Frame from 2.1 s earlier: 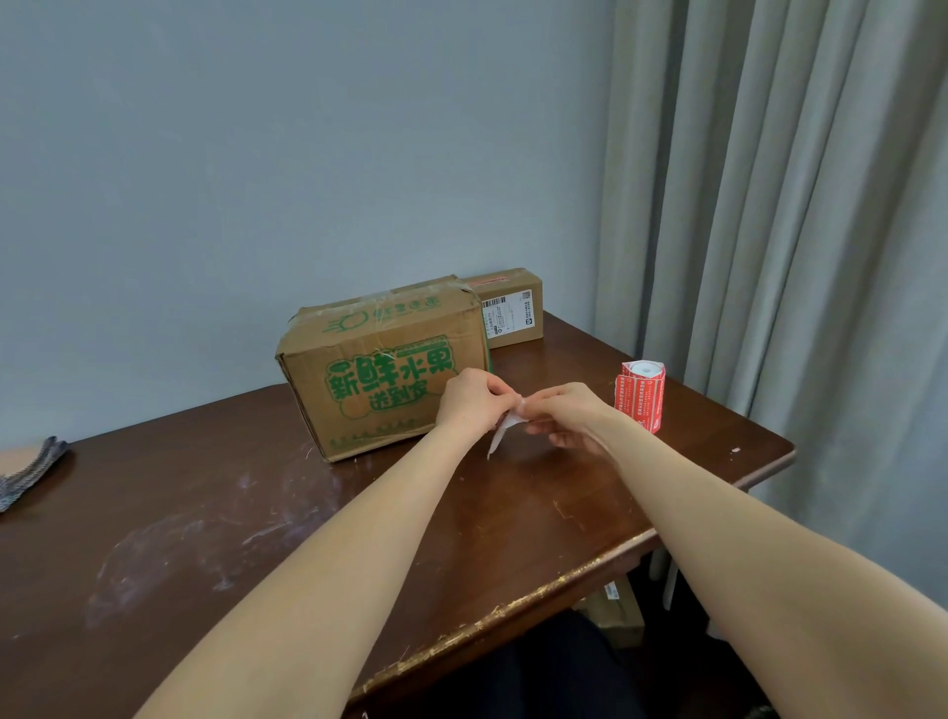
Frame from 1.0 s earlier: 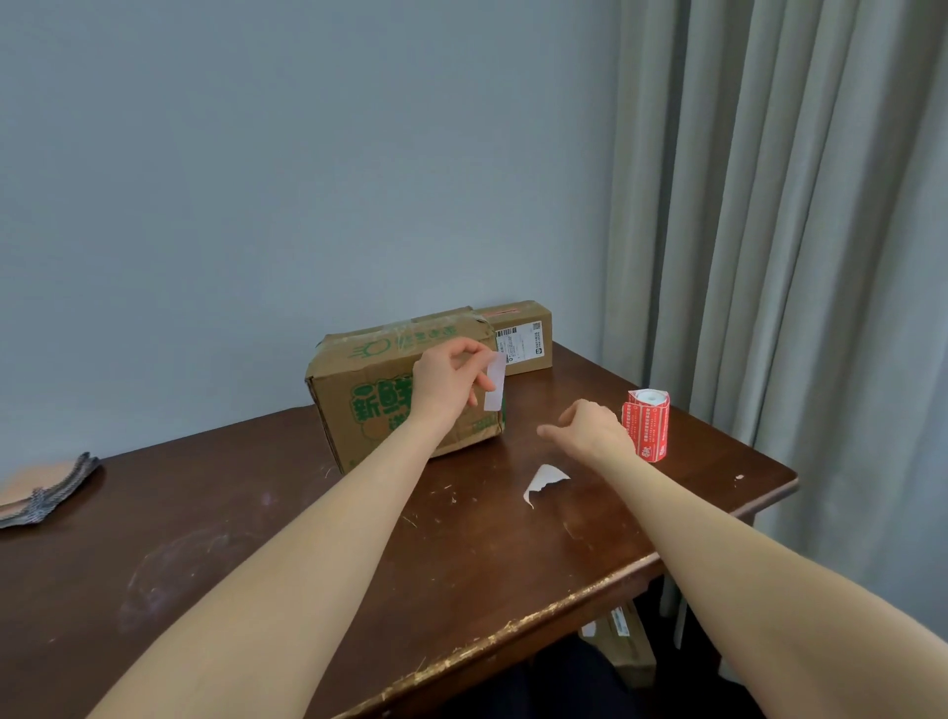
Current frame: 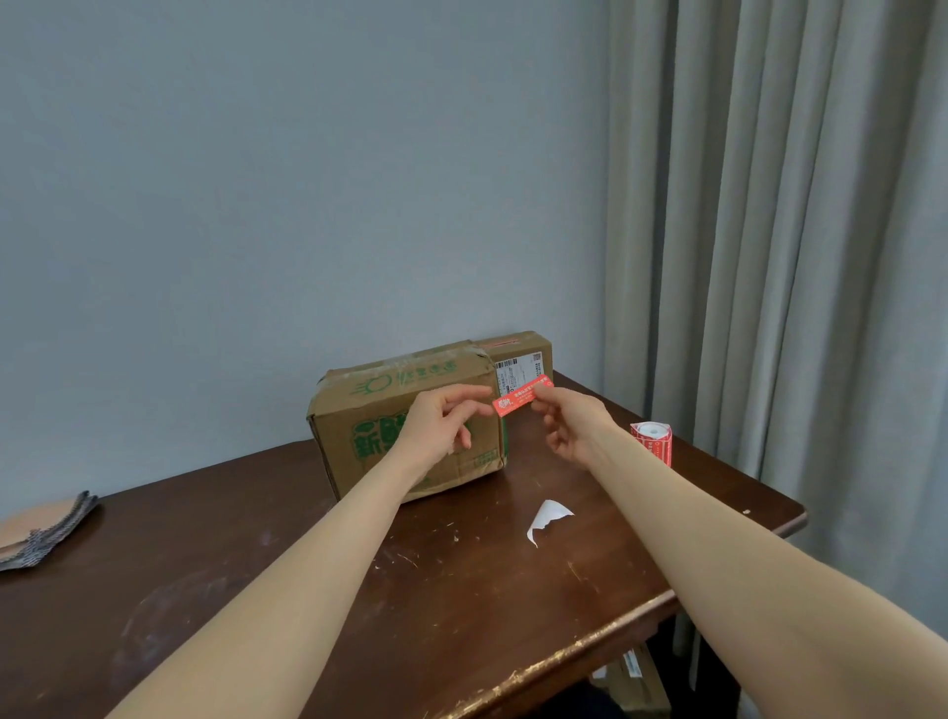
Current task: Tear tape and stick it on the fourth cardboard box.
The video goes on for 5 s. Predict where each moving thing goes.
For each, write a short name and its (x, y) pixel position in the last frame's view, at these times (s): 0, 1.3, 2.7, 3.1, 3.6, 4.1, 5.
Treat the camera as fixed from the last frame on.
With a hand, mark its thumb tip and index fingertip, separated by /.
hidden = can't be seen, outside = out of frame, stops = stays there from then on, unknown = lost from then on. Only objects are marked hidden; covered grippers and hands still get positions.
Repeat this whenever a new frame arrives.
red tape strip: (521, 394) (434, 328) (407, 360) stops
left hand: (475, 402)/(493, 393) (401, 320)/(402, 328) (378, 358)/(364, 372) (384, 359)/(363, 374) (382, 367)/(362, 377) (384, 369)/(358, 379) (364, 371)/(377, 368)
right hand: (530, 392)/(530, 394) (470, 329)/(481, 338) (433, 350)/(446, 351) (431, 353)/(442, 353) (431, 356)/(439, 355) (427, 358)/(443, 357) (440, 357)/(424, 359)

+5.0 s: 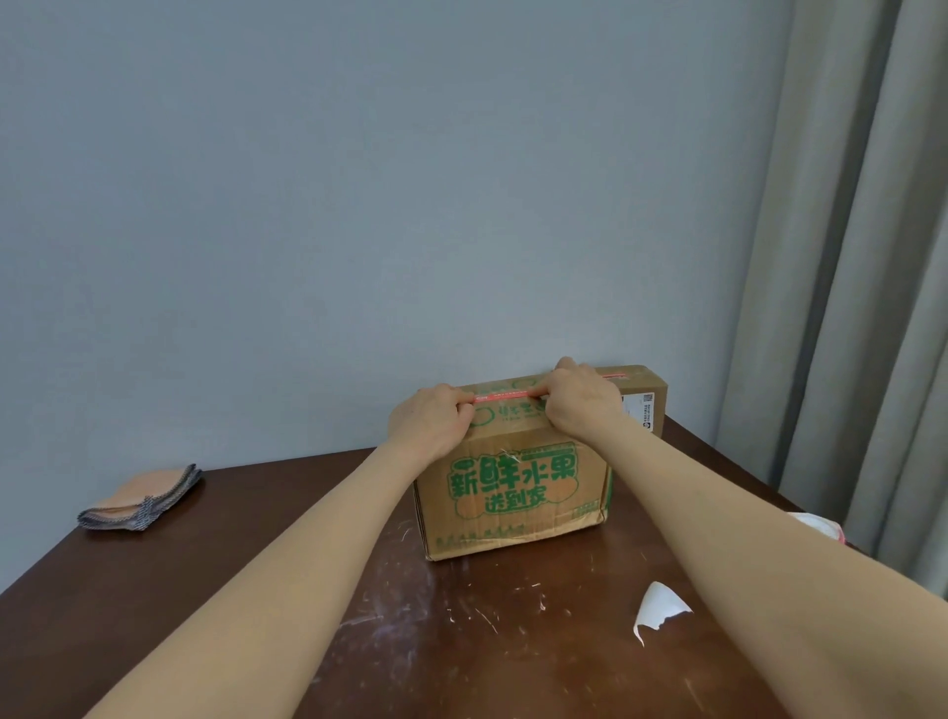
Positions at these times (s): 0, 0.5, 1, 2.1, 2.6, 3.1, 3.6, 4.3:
left hand: (462, 396)/(475, 392) (466, 394)/(483, 389) (460, 396)/(477, 392) (488, 401)/(475, 388) (492, 399)/(494, 386) (489, 401)/(477, 387) (497, 398)/(502, 391) (488, 400)/(474, 398)

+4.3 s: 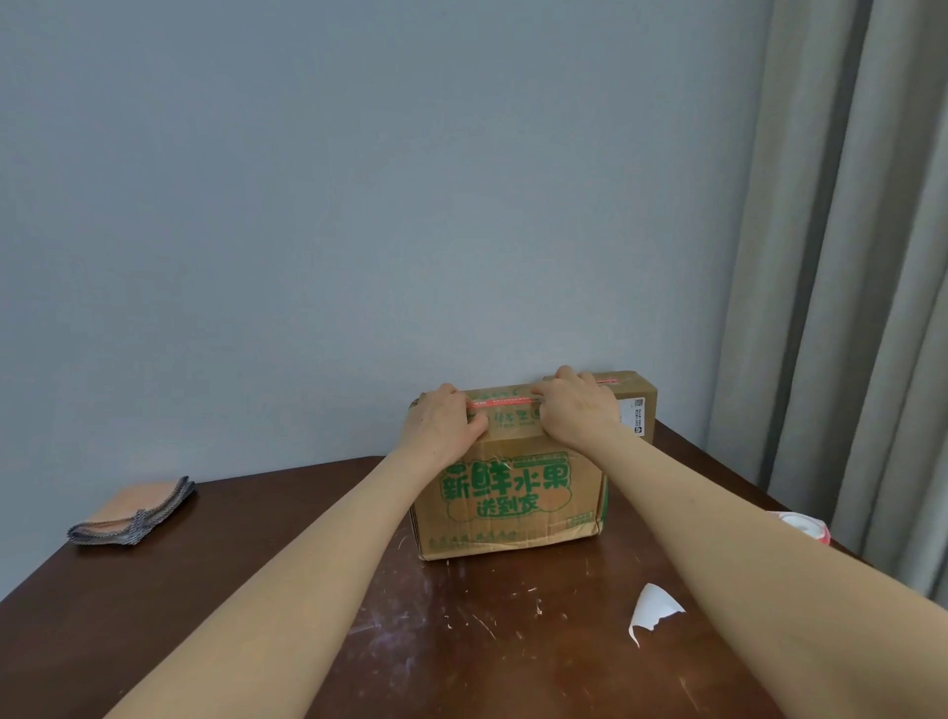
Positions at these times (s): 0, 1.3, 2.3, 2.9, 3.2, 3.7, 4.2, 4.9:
large cardboard box with green print: (507, 474) (507, 474) (509, 478) (486, 490) (486, 486) (494, 432) (492, 434) (388, 458)
red tape strip: (502, 402) (504, 403) (503, 403) (486, 409) (484, 403) hidden hidden (389, 380)
left hand: (483, 406)/(468, 404) (476, 406)/(471, 402) (419, 427)/(414, 455) (399, 430)/(397, 459) (388, 416)/(400, 454) (389, 354)/(411, 397) (392, 354)/(408, 396) (285, 395)/(294, 413)
right hand: (551, 398)/(535, 393) (548, 401)/(528, 400) (575, 489)/(596, 468) (555, 495)/(579, 479) (548, 490)/(574, 474) (571, 375)/(583, 397) (569, 380)/(585, 397) (470, 399)/(482, 417)

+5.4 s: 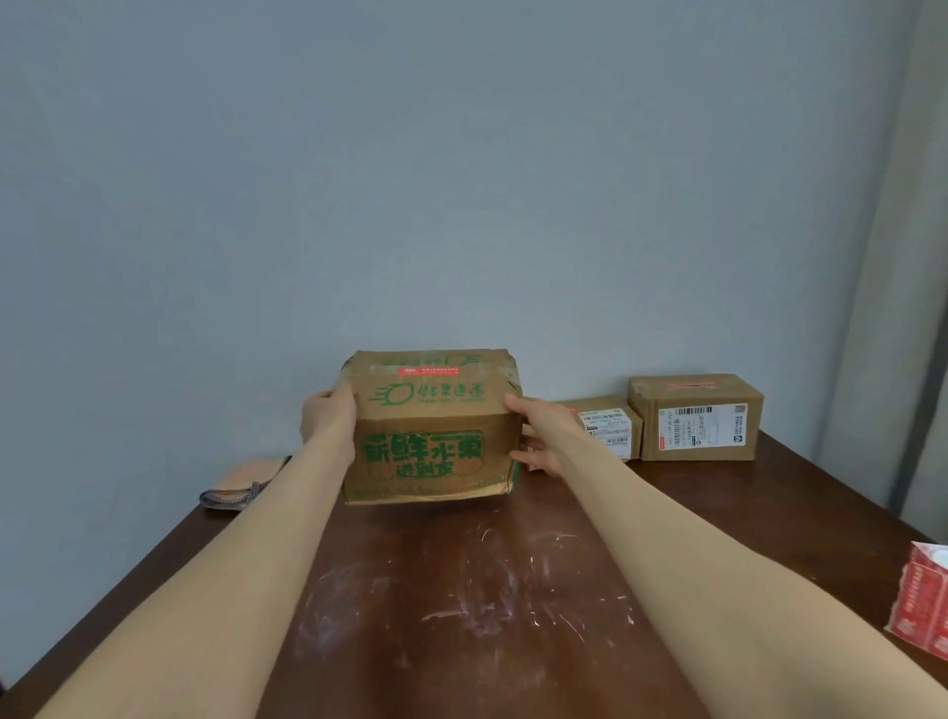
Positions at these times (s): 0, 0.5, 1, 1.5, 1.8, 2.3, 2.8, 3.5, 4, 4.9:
white backing paper: (770, 641) (770, 641) (770, 641) (770, 641) (770, 641) (770, 641) (770, 641) outside hidden hidden
left hand: (345, 386)/(352, 398) (361, 390)/(351, 396) (366, 404)/(345, 392) (388, 408)/(380, 376) (486, 384)/(478, 385) (614, 425)/(606, 446) (719, 579)/(717, 555) outside outside outside
right hand: (499, 403)/(513, 407) (495, 400)/(510, 400) (492, 400)/(507, 390) (494, 403)/(523, 394) (538, 425)/(560, 413) (648, 450)/(650, 429) (752, 594)/(766, 559) outside outside outside

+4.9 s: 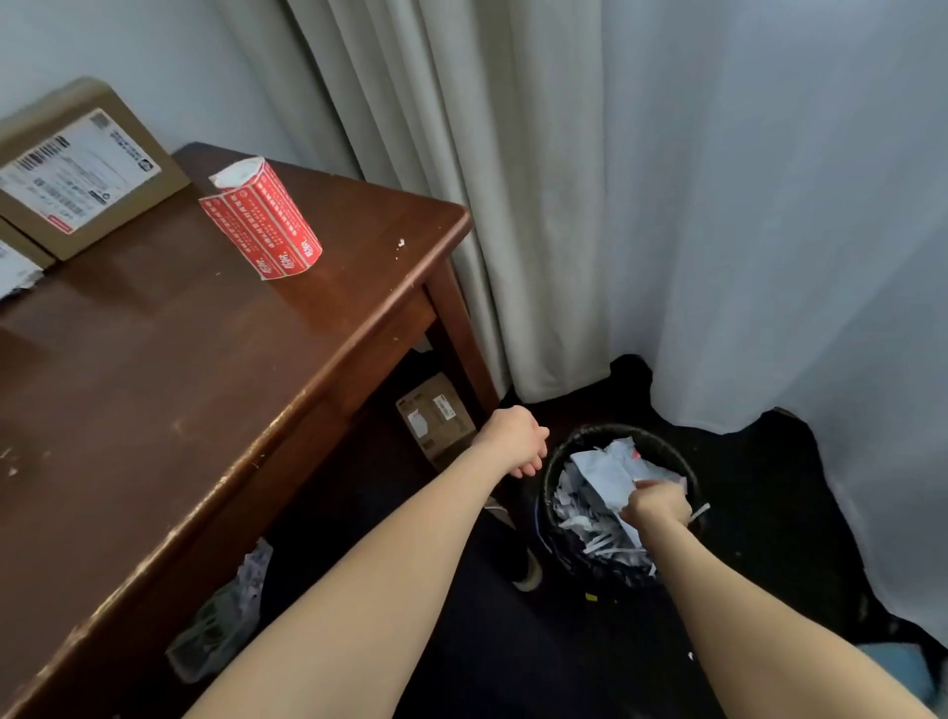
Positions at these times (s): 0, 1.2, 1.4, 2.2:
roll of red tape: (262, 219) (264, 211) (251, 200) (166, 168)
left hand: (541, 427)/(543, 455) (260, 245)/(245, 236) (244, 243)/(245, 224) (153, 215)/(157, 200)
right hand: (629, 495)/(628, 487) (256, 247)/(307, 182) (240, 233)/(275, 199) (165, 193)/(193, 169)

